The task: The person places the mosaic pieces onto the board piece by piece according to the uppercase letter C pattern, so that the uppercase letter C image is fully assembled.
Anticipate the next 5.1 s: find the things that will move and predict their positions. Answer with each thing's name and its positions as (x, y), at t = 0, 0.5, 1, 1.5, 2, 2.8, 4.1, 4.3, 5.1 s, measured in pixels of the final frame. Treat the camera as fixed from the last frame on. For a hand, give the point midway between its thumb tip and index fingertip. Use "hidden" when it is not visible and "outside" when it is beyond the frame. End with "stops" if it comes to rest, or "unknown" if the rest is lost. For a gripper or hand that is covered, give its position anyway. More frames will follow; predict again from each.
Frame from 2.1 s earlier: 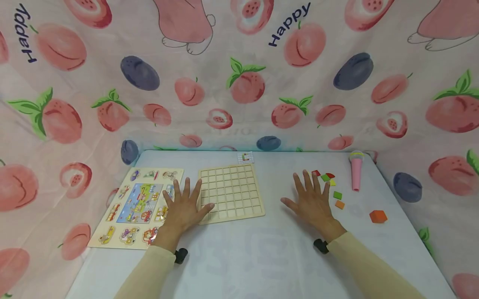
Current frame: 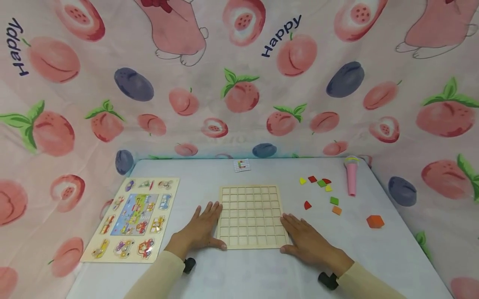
yellow mosaic piece: (302, 181) (302, 181) (302, 181) (302, 181) (302, 181) (302, 181) (292, 187) (291, 187) (291, 182)

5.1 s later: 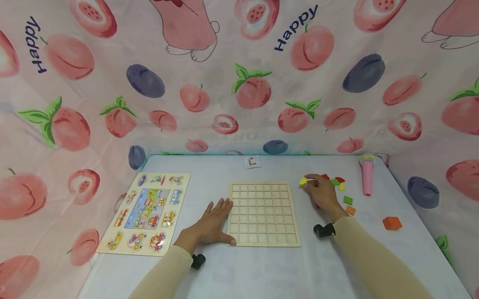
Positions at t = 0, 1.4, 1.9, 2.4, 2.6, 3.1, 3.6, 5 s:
yellow mosaic piece: (303, 181) (257, 186) (252, 192) stops
right hand: (306, 180) (259, 186) (254, 191) (254, 194) (254, 194) (254, 193) (257, 188) (329, 172)

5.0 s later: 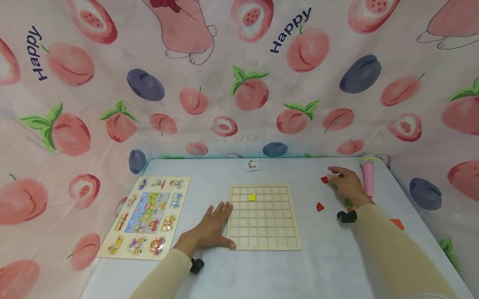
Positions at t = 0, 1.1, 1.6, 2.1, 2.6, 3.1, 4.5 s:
red square mosaic piece: (325, 179) (309, 183) (306, 177) (295, 178) (274, 184) (263, 192) (259, 196)
right hand: (329, 173) (312, 182) (308, 177) (297, 178) (277, 184) (264, 191) (262, 196)

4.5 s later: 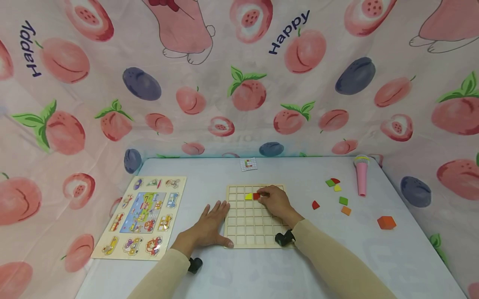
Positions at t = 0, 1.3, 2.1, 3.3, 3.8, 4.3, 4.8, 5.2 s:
yellow mosaic piece: (338, 188) (338, 188) (336, 186) (326, 190) (323, 191) (322, 192) (321, 191) (318, 183)
right hand: (259, 196) (280, 182) (333, 184) (329, 189) (322, 190) (323, 191) (322, 190) (319, 184)

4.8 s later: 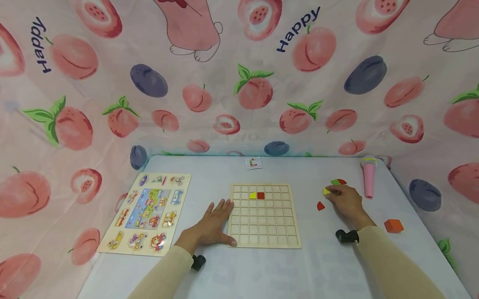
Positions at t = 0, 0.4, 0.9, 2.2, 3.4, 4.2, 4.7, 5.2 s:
yellow mosaic piece: (326, 192) (323, 184) (309, 182) (269, 195) stops
right hand: (328, 191) (325, 185) (310, 183) (271, 195) (278, 189) (326, 185) (349, 193) (342, 196)

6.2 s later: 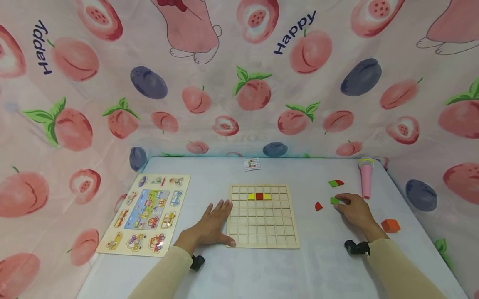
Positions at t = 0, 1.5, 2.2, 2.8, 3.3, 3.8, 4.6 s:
green square mosaic piece: (335, 201) (315, 186) (285, 187) (258, 197) (252, 203) stops
right hand: (337, 202) (319, 187) (289, 187) (261, 197) (255, 202) (254, 204) (256, 200)

